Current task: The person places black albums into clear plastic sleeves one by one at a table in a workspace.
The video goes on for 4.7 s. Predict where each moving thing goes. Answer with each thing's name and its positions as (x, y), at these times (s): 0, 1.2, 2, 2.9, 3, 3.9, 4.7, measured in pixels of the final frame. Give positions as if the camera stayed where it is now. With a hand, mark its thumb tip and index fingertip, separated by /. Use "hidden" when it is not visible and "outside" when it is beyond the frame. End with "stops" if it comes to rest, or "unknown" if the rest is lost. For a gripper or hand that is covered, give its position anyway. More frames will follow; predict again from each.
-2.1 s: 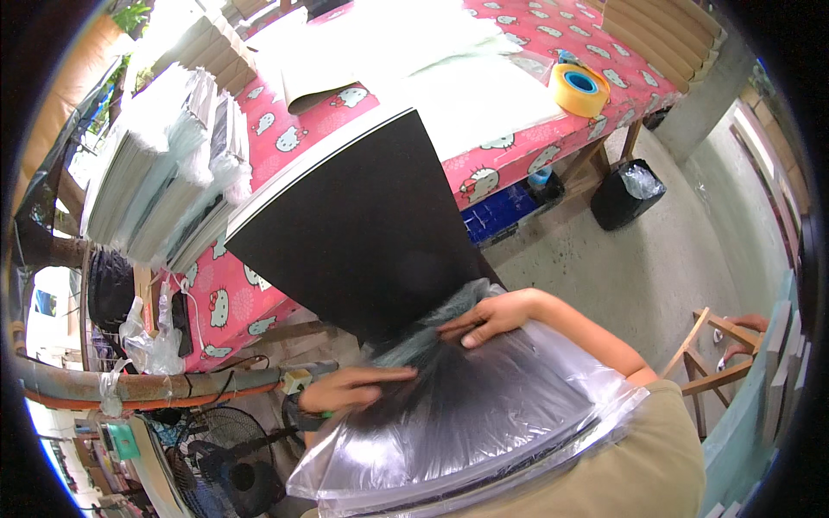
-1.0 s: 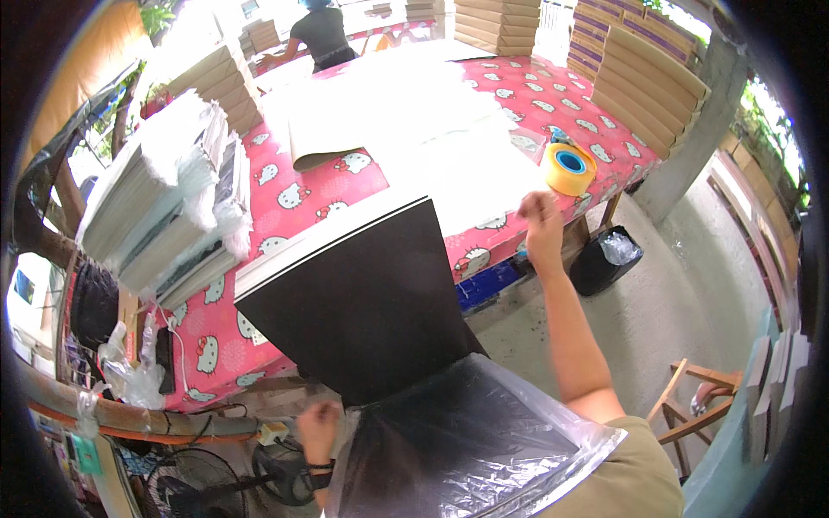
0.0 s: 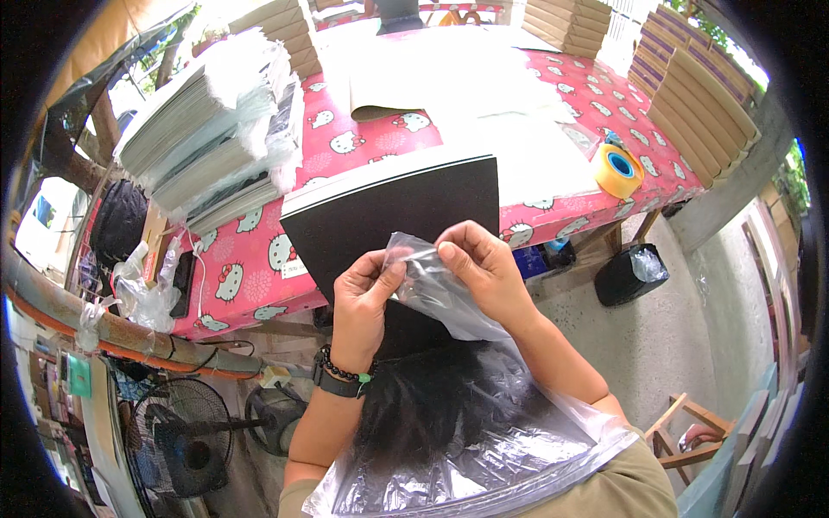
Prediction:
black and white board: (382, 220) (382, 220) (382, 220) (420, 301) (433, 373) (466, 418) (466, 418)
clear plastic sleeve: (440, 287) (437, 350) (571, 225) (429, 299) (440, 369) (481, 411) (481, 411)
clear plastic sleeve: hidden hidden hidden hidden hidden (526, 163) (549, 264)
left hand: (400, 264)/(406, 254) (281, 334)/(305, 301) (292, 248)/(267, 220) (346, 356)/(352, 354) (360, 365)/(361, 365) (355, 364)/(349, 366) (390, 327)/(384, 294)
right hand: (436, 255)/(440, 256) (500, 409)/(490, 386) (517, 201)/(510, 169) (516, 313)/(509, 308) (503, 324)/(501, 318) (513, 179)/(512, 183) (452, 336)/(446, 322)

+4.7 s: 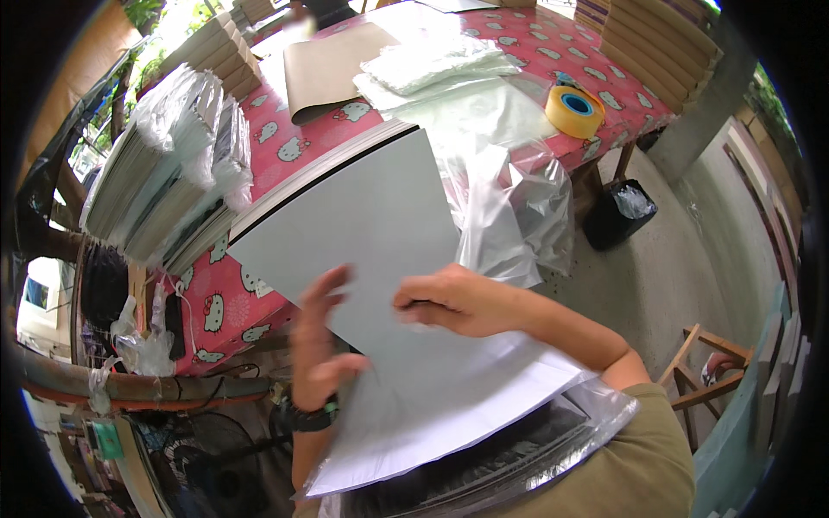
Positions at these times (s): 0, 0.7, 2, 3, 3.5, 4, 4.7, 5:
black and white board: (363, 233) (363, 233) (363, 233) (363, 233) (363, 233) (363, 233) (349, 292) (379, 309)
clear plastic sleeve: (499, 227) (471, 285) (486, 317) (459, 343) (473, 295) (394, 267) (362, 289) (389, 301)
clear plastic sleeve: hidden (673, 121) (431, 92) stops
left hand: (345, 331)/(335, 299) (335, 403)/(343, 400) (335, 259)/(340, 248) (358, 336)/(371, 296) (285, 410)/(311, 371) (261, 318)/(240, 282) (219, 326)/(220, 312) (295, 357)/(303, 349)
right hand: (410, 326)/(402, 313) (719, 137)/(724, 134) (390, 247)/(393, 238) (356, 303)/(364, 287) (563, 207)/(494, 189) (494, 180)/(471, 180) (435, 209)/(414, 200) (484, 257)/(471, 246)

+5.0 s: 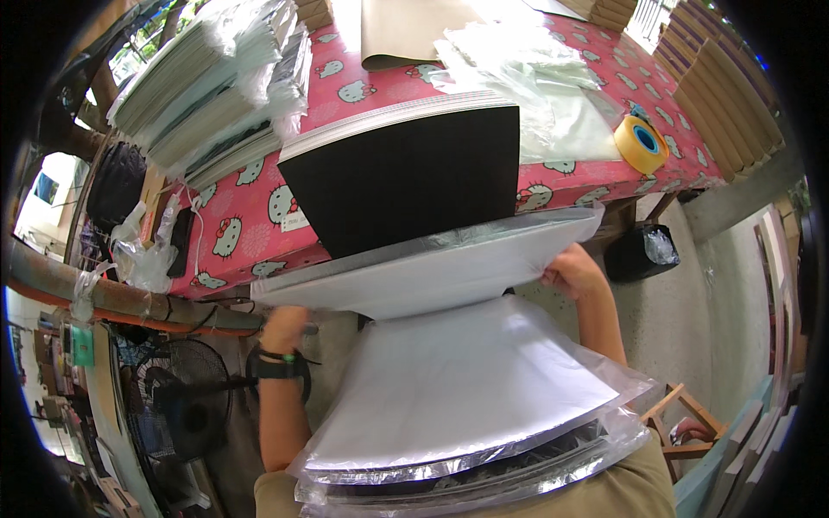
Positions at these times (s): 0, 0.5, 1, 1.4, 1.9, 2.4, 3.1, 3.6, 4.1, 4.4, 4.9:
black and white board: (427, 275) (455, 386) stops
clear plastic sleeve: (427, 269) (455, 375) (445, 371) (454, 389) stops
clear plastic sleeve: hidden hidden (542, 119) (594, 154) (454, 246) (384, 257) (396, 260) (413, 274) (443, 262) (430, 268) (426, 267)
left hand: (309, 301)/(320, 295) (364, 305)/(365, 315) (363, 313)/(362, 322) (293, 270)/(289, 265) (362, 214)/(370, 206) (205, 246)/(204, 213) (312, 235)/(312, 181) (370, 231)/(361, 194) (396, 224)/(381, 232) (418, 234)/(405, 194) (415, 228)/(415, 229)
right hand: (534, 255)/(523, 241) (516, 260)/(517, 259) (529, 140)/(542, 131) (602, 133)/(592, 108) (532, 165)/(513, 130) (518, 225)/(513, 222) (456, 241)/(456, 206) (442, 242)/(438, 255) (437, 211)/(442, 202) (426, 223)/(437, 233) (433, 223)/(438, 228)

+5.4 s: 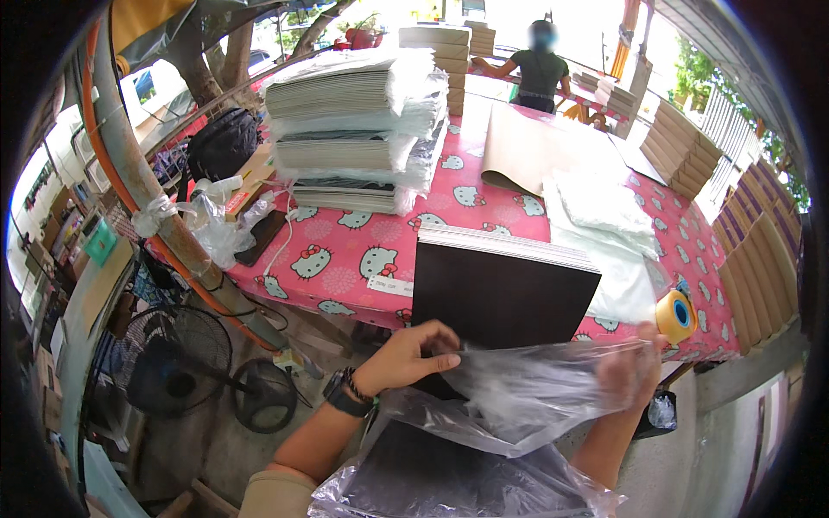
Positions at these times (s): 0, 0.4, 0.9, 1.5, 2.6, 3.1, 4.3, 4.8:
black and white board: (492, 304) (492, 304) (492, 304) (492, 304) (489, 335) (472, 470) stops
clear plastic sleeve: (525, 388) (487, 395) (454, 368) (461, 395) (482, 334) (455, 464) (467, 470) (467, 470)
clear plastic sleeve: hidden hidden hidden hidden hidden hidden (592, 271) (616, 242)
left hand: (462, 360)/(458, 345) (427, 344)/(456, 352) (318, 285)/(381, 263) (320, 307)/(371, 267) (379, 344)/(390, 346) (390, 381)/(380, 371) (432, 419)/(440, 411) (428, 393)/(438, 374)
right hand: (642, 336)/(625, 356) (539, 456)/(532, 447) (550, 475)/(530, 477) (573, 438)/(552, 415) (560, 379)/(557, 371) (537, 400)/(538, 396) (601, 284)/(601, 282) (667, 251)/(662, 252)

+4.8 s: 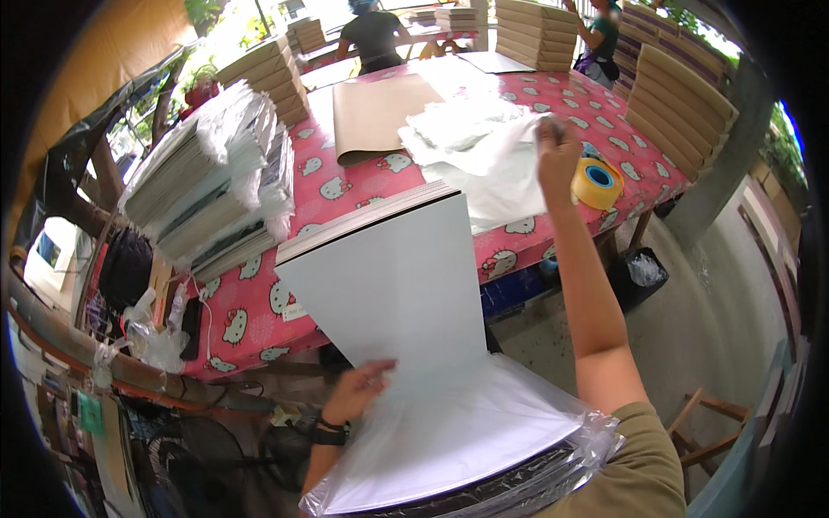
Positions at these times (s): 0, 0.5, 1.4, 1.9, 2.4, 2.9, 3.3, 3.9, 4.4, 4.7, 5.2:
black and white board: (395, 285) (395, 285) (395, 285) (395, 285) (395, 285) (395, 285) (395, 285) (395, 285) (395, 285) (395, 285) (407, 342)
clear plastic sleeve: (486, 149) (228, 410) (199, 391) (206, 365) (189, 354) (264, 299) (187, 351) (339, 359) (360, 349) (360, 316) (365, 341)
clear plastic sleeve: hidden hidden hidden hidden hidden (296, 359) hidden hidden hidden (260, 278) (339, 404)
left hand: (387, 383)/(389, 361) (395, 306)/(401, 301) (377, 296)/(379, 285) (375, 299)/(381, 295) (351, 305)/(373, 317) (204, 371)/(210, 362) (403, 386)/(387, 334) (296, 398)/(325, 400) (265, 372)/(276, 348) (291, 282)/(274, 265) (301, 370)/(305, 360)
right hand: (546, 128)/(542, 132) (397, 262)/(402, 250) (399, 284)/(408, 288) (403, 281)/(409, 284) (408, 286)/(399, 278) (630, 183)/(615, 176) (377, 333)/(378, 323) (528, 279)/(507, 270) (548, 326)/(509, 317) (486, 214)/(476, 192) (505, 284)/(490, 275)

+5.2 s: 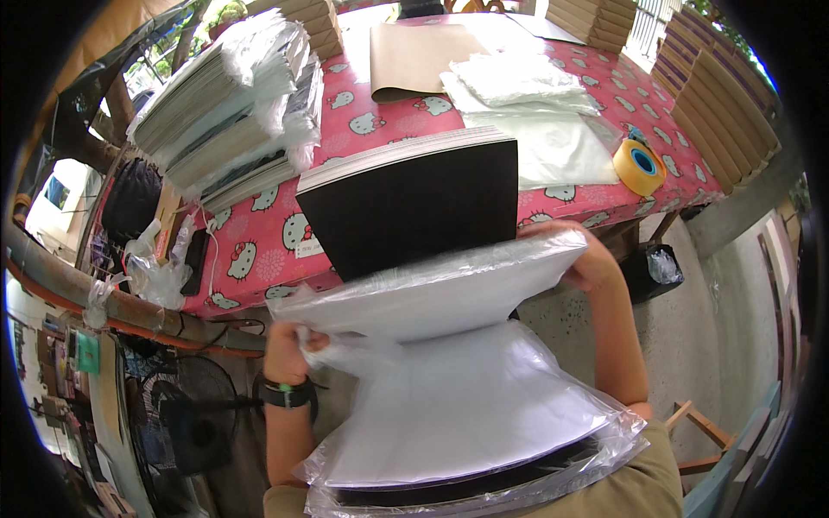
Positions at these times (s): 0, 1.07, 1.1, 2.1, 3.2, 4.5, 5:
black and white board: (427, 295) (468, 416) stops
clear plastic sleeve: (427, 291) (453, 420) (472, 416) stops
clear plastic sleeve: (343, 356) (331, 273) (341, 269) (391, 275) (517, 230) (380, 324) (413, 200)
left hand: (305, 317)/(310, 306) (298, 226)/(340, 208) (307, 223)/(352, 204) (397, 250)/(399, 238) (251, 287)/(252, 276) (264, 296)/(298, 274) (296, 224)/(266, 195)
right hand: (539, 246)/(523, 234) (463, 341)/(456, 323) (460, 334)/(453, 318) (426, 249)/(427, 253) (635, 170)/(630, 174) (515, 347)/(489, 338) (524, 188)/(521, 157)

